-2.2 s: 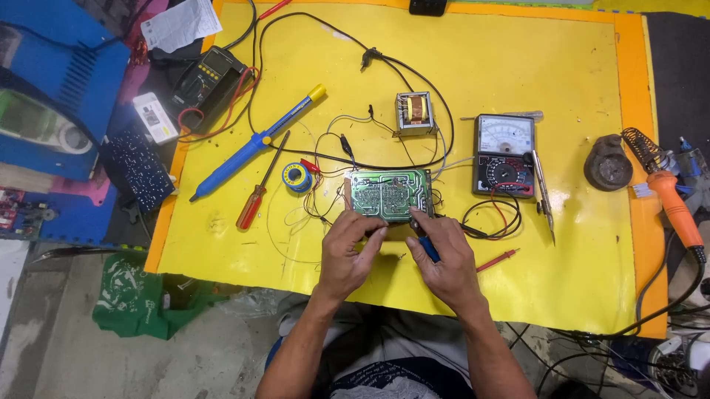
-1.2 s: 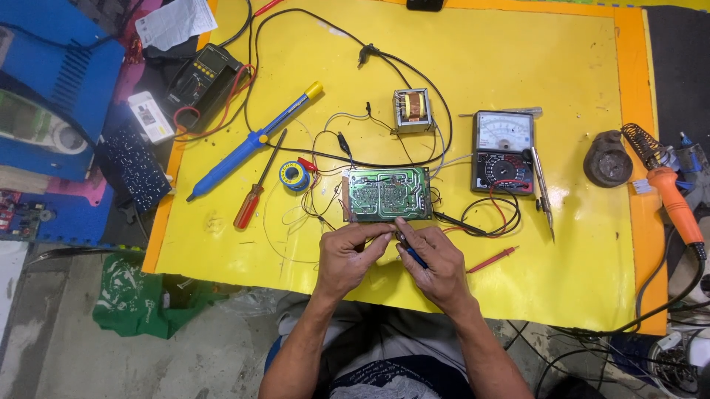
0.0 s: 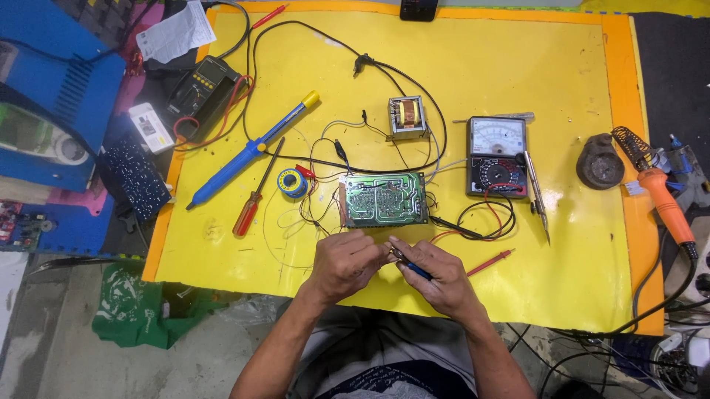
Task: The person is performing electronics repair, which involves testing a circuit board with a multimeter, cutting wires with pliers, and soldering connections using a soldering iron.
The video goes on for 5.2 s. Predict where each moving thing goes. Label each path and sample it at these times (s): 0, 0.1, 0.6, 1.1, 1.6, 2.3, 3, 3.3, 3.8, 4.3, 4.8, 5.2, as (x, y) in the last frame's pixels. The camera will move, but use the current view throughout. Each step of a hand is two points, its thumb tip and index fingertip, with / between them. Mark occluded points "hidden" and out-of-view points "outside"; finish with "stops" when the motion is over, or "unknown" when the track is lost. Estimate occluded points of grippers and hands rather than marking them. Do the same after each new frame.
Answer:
blue-handled cutting pliers: (410, 264) (410, 263) (413, 258) (433, 252) (433, 247) (413, 256) (458, 238) (471, 216) (481, 219) stops
short thin wire: (387, 249) (387, 248) (391, 239) (396, 236) (390, 229) (395, 233) (343, 218) (257, 198) (278, 204) (365, 253) (357, 243) (363, 240)
left hand: (392, 251)/(383, 257) (391, 250)/(384, 256) (391, 241)/(384, 254) (394, 235)/(391, 243) (392, 233)/(388, 229) (389, 238)/(394, 230) (336, 227)/(346, 217) (249, 211)/(255, 197) (270, 211)/(278, 200) (360, 257)/(362, 250) (344, 247)/(355, 240) (340, 246)/(339, 231)
right hand: (399, 265)/(389, 242) (400, 264)/(391, 242) (401, 258)/(397, 234) (421, 246)/(422, 219) (418, 240)/(421, 213) (399, 253)/(397, 224) (441, 233)/(448, 206) (458, 210)/(474, 188) (338, 241)/(332, 225) (368, 261)/(372, 256) (382, 272)/(384, 275) (386, 251)/(385, 251)

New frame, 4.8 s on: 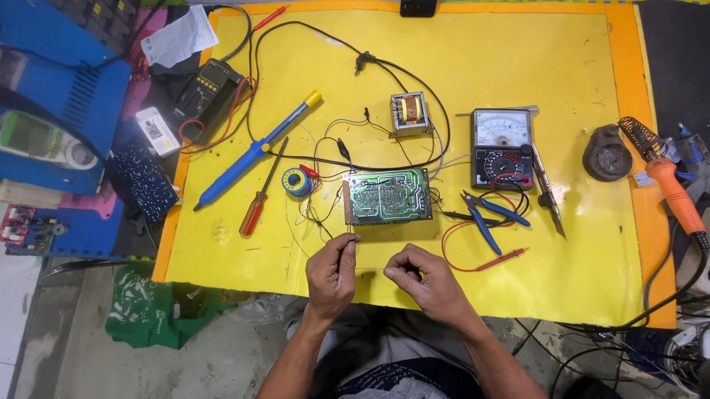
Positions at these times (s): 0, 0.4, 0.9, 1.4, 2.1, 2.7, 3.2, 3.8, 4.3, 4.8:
orange soldering iron: (663, 175) (663, 175) (663, 175) (663, 175) (670, 225) (461, 277) (456, 279) stops
short thin wire: (361, 239) (367, 237) (379, 256) (375, 250) (382, 249) stops
left hand: (348, 244)/(359, 237) (344, 243)/(343, 228) (379, 269)/(378, 264) (374, 256)/(373, 253) (381, 253)/(380, 252) stops
right hand: (386, 268)/(388, 271) (391, 248)/(389, 248) (382, 256)/(386, 249) (600, 204)/(596, 192) (682, 236)/(686, 227) (466, 287)/(464, 274) (462, 291)/(460, 277) stops

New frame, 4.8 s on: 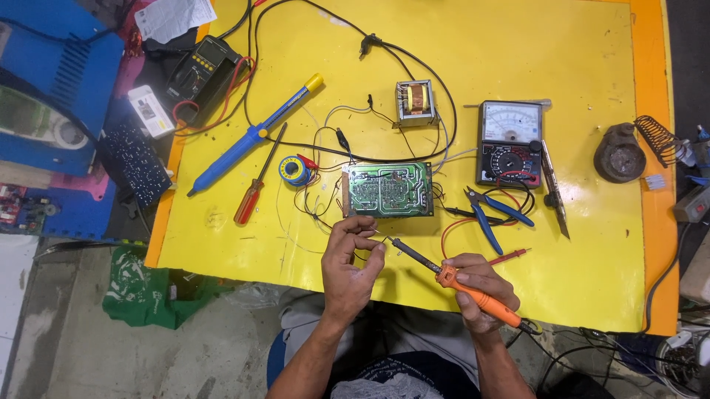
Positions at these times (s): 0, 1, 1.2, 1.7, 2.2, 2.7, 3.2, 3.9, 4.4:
orange soldering iron: (453, 279) (462, 275) (469, 236) (428, 178) (438, 192) (441, 222) (439, 234) (438, 238) (447, 231)
green circuit board: (387, 190) (387, 190) (387, 190) (384, 191) (383, 199) (386, 214) (389, 219) stops
short thin wire: (382, 241) (382, 239) (383, 239) (353, 208) (360, 200) (376, 211) (391, 216) stops
left hand: (382, 244)/(380, 246) (383, 245)/(381, 244) (381, 243)/(380, 242) (351, 214)/(348, 210) (358, 204)/(356, 202) (374, 216)/(370, 212) (390, 220)/(386, 219) (395, 223)/(391, 226) (389, 223)/(388, 225)
right hand: (460, 292)/(458, 279) (471, 287)/(468, 271) (458, 257)/(465, 239) (407, 212)/(415, 174) (409, 220)/(420, 191) (410, 243)/(424, 227) (408, 248)/(420, 237) (412, 254)/(418, 244) (417, 246)/(431, 233)

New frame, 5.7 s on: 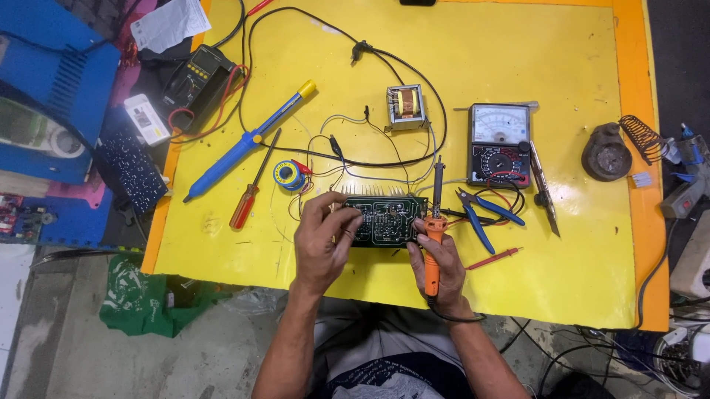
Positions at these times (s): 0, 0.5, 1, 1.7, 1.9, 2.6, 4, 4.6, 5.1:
orange soldering iron: (434, 231) (447, 244) (437, 267) (435, 266) (434, 266) (434, 267) (430, 213) (430, 215) (431, 219)
short thin wire: (364, 213) (374, 216) (376, 216) (376, 216) (376, 216) (376, 216) (372, 213) (383, 214) (383, 217)
left hand: (359, 215)/(360, 212) (371, 218)/(368, 220) (370, 221)/(366, 220) (370, 220)/(366, 220) (370, 220)/(366, 220) (371, 220)/(366, 220) (366, 225)/(374, 218) (381, 217)/(381, 213) (383, 217)/(377, 224)
right hand: (410, 246)/(419, 237) (431, 267)/(439, 251) (442, 276)/(444, 269) (439, 276)/(442, 269) (440, 276)/(441, 269) (439, 277)/(441, 267) (400, 240)/(421, 215) (400, 242)/(420, 220) (399, 244)/(418, 223)

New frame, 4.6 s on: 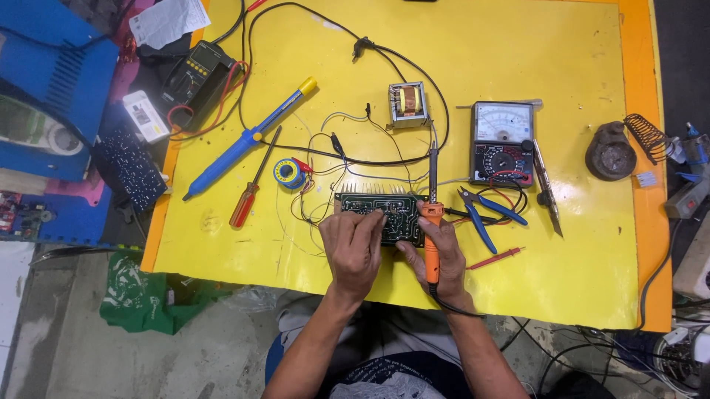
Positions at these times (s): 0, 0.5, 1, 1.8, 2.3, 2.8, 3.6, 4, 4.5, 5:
orange soldering iron: (432, 215) (432, 219) (447, 265) (435, 267) (440, 268) (440, 268) (609, 239) (677, 229) (684, 186) (668, 179)
right hand: (401, 241)/(421, 219) (400, 244)/(420, 222) (451, 285)/(459, 273) (444, 282)/(445, 270) (451, 283)/(452, 268) (452, 282)/(454, 270) (610, 256)/(626, 245) (671, 239)/(687, 232) (696, 192)/(689, 180) (527, 201)/(529, 195)

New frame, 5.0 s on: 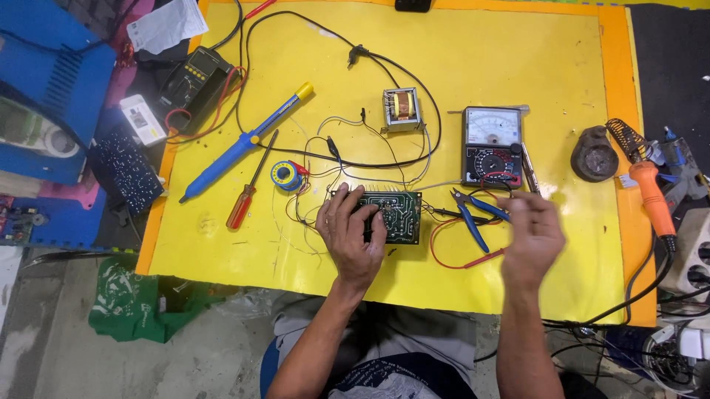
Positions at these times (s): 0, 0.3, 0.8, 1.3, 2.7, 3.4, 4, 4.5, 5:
green circuit board: (377, 216) (378, 213) (379, 215) (377, 215) (364, 218) (362, 221) stops
left hand: (379, 213)/(375, 210) (379, 209)/(379, 205) (377, 210)/(383, 208) (371, 209)/(376, 203) (354, 215)/(356, 209) (346, 220)/(346, 214) (342, 216)/(342, 212) (341, 216)/(343, 210) (355, 213)/(353, 198)
right hand: (515, 200)/(517, 194) (383, 236)/(399, 182) (380, 239)/(389, 197) (383, 235)/(384, 205) (375, 213)/(374, 206) (369, 209)/(373, 192) (370, 204)/(371, 189) (371, 206)/(372, 192) (373, 208)/(372, 195)

